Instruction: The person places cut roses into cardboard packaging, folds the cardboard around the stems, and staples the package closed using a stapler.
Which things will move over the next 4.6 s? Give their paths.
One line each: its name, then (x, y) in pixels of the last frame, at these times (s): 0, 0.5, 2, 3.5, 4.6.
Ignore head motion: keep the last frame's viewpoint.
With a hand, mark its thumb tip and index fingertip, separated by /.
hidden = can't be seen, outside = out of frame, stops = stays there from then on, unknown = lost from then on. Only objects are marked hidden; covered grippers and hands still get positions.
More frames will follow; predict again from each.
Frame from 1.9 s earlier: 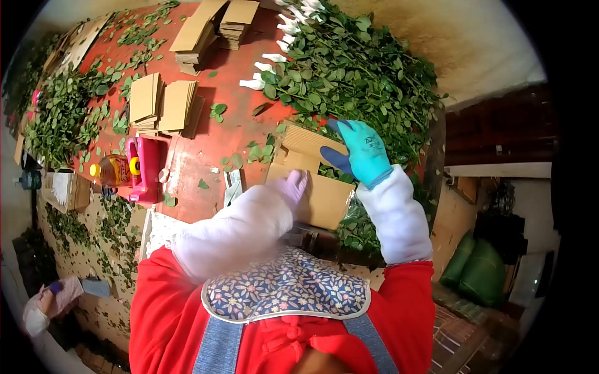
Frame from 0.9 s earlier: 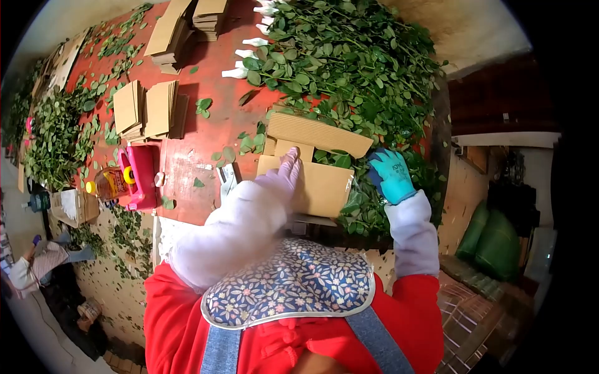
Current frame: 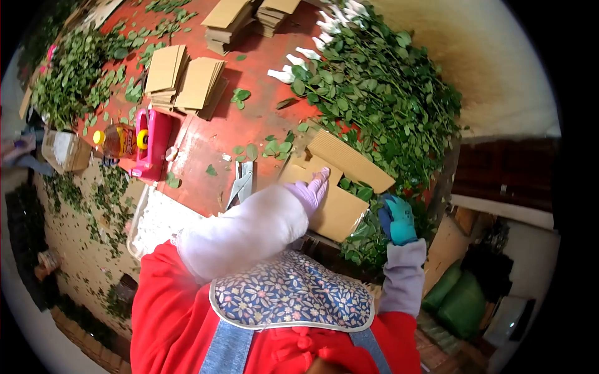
left hand: (299, 217)/(326, 178) (314, 206)/(321, 180) (299, 211)/(321, 164) (301, 167)/(299, 171) (286, 170)/(284, 165)
right hand: (384, 211)/(383, 200) (392, 209)/(390, 197) (341, 162)/(347, 158) (329, 189)/(328, 182) (296, 201)/(317, 165)

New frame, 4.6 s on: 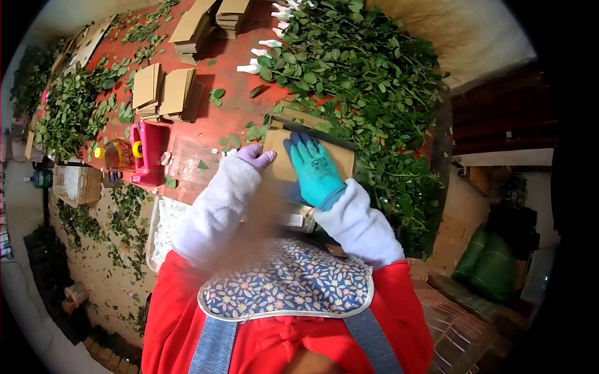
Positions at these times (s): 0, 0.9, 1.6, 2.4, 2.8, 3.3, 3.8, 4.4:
brown cardboard wrap around roses: (309, 163) (307, 165) (311, 162) (323, 166) (324, 166) (324, 167) (321, 166) (317, 164)
grey metal plier stapler: (229, 155) hidden (235, 158) (262, 153) (264, 156) (271, 156) (263, 152) (247, 185)
left hand: (271, 156)/(270, 152) (255, 151)/(252, 152) (234, 184)/(243, 166) (233, 168)/(255, 155) (233, 161)/(256, 153) (249, 170)/(250, 157) (240, 168)/(246, 158) (242, 184)/(250, 165)
right hand: (279, 183)/(293, 142) (289, 198)/(296, 156) (294, 195)/(301, 154) (297, 204)/(308, 160) (298, 203)/(310, 159) (298, 201)/(311, 161) (365, 179)/(368, 161) (365, 158)/(355, 152)

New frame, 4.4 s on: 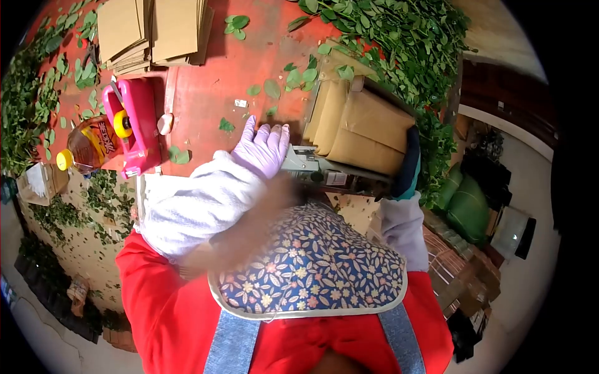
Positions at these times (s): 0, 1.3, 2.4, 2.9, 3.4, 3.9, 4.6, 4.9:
brown cardboard wrap around roses: (360, 126) (353, 125) (341, 166) (363, 169) (430, 209) (406, 144) (396, 138) (393, 138)
grey metal plier stapler: (296, 160) (279, 111) (276, 100) (293, 106) (364, 178) (428, 166) (415, 152) (427, 138)
left hand: (275, 149)/(283, 124) (260, 110)/(272, 89) (267, 110)/(267, 88) (291, 125)/(284, 104) (383, 218)/(392, 163) (359, 166)/(392, 114) (354, 153)/(390, 101) (355, 145)/(389, 103)
right hand: (414, 133)/(401, 121) (407, 134)/(394, 119) (389, 195)/(398, 173) (400, 189)/(409, 172) (379, 238)/(435, 209) (415, 189)/(412, 153) (398, 164)/(407, 151) (416, 147)/(421, 145)

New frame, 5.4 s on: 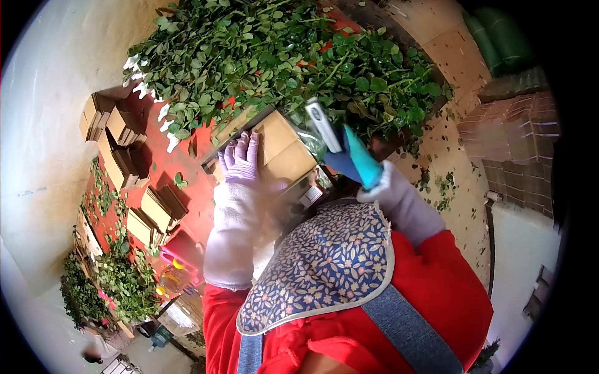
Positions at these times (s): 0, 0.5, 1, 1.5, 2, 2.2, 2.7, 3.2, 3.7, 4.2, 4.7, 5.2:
brown cardboard wrap around roses: (268, 155) (264, 155) (263, 159) (262, 159) (257, 167) (254, 169) (253, 165) (253, 165) (253, 166) (254, 165) (250, 175) (250, 175)
grey metal plier stapler: (325, 127) (320, 113) (315, 112) (323, 119) (332, 139) (331, 138) (329, 136) (325, 137) (324, 130) (335, 129) (243, 208) (228, 271)
left hand: (287, 188)/(252, 135) (287, 185)/(260, 135) (284, 186)/(270, 143) (281, 175)/(274, 146) (278, 175)/(270, 147) (276, 176)/(269, 149) (275, 176)/(268, 148) (275, 177)/(268, 149) (276, 177)/(268, 149) (276, 178)/(267, 148) (244, 218)/(259, 183) (236, 258)/(234, 246)
right hand: (326, 152)/(328, 126) (318, 138)/(324, 116) (315, 138)/(319, 116) (334, 143)/(327, 118) (343, 158)/(338, 147) (344, 155)/(340, 144) (335, 155)/(330, 149) (336, 156)/(326, 146) (332, 147)/(322, 141) (336, 149)/(336, 145) (241, 96)/(238, 102) (291, 110)/(286, 110)

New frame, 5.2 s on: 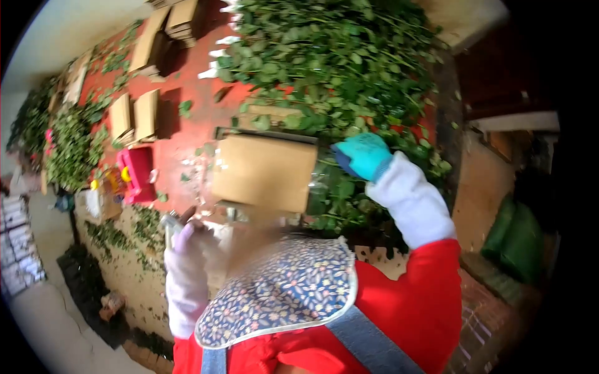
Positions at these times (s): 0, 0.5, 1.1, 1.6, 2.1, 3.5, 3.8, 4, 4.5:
grey metal plier stapler: (173, 227) (205, 167) (200, 175) stops
strip of clear tape: hidden hidden hidden (143, 245) hidden (323, 198) (329, 220) (329, 221) (323, 233)
left hand: (192, 227)/(195, 210) (196, 177)/(182, 167) (125, 184)/(130, 184) (154, 266)/(158, 269) (177, 267)/(182, 269) (326, 253)/(329, 257) (325, 251)/(331, 253) (331, 252)/(337, 254) (322, 248)/(327, 253)
right hand: (342, 156)/(338, 151) (379, 158)/(381, 140) (174, 252)/(167, 235) (128, 208)/(130, 209) (153, 223)/(151, 223) (336, 142)/(336, 145) (351, 137)/(342, 128) (349, 257)/(348, 256) (346, 238)/(342, 235)

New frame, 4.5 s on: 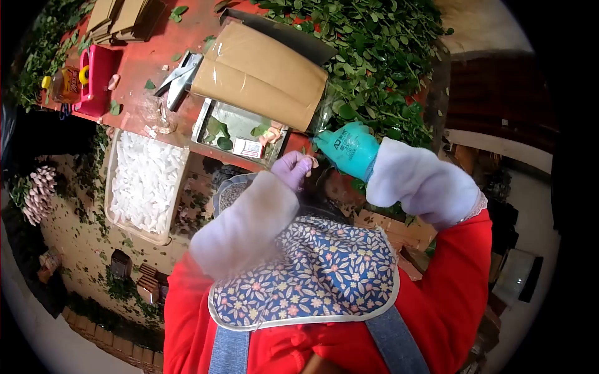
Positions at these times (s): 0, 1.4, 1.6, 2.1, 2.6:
strip of clear tape: (312, 142) (303, 130) (304, 129) hidden hidden
left hand: (309, 158)/(313, 166) (300, 140)/(298, 129) (305, 135)/(306, 125) (233, 152)/(237, 144) (196, 70)/(198, 66)
right hand: (335, 149)/(332, 145) (323, 148)/(315, 140) (320, 158)/(311, 149) (284, 163)/(287, 143) (303, 140)/(301, 129)

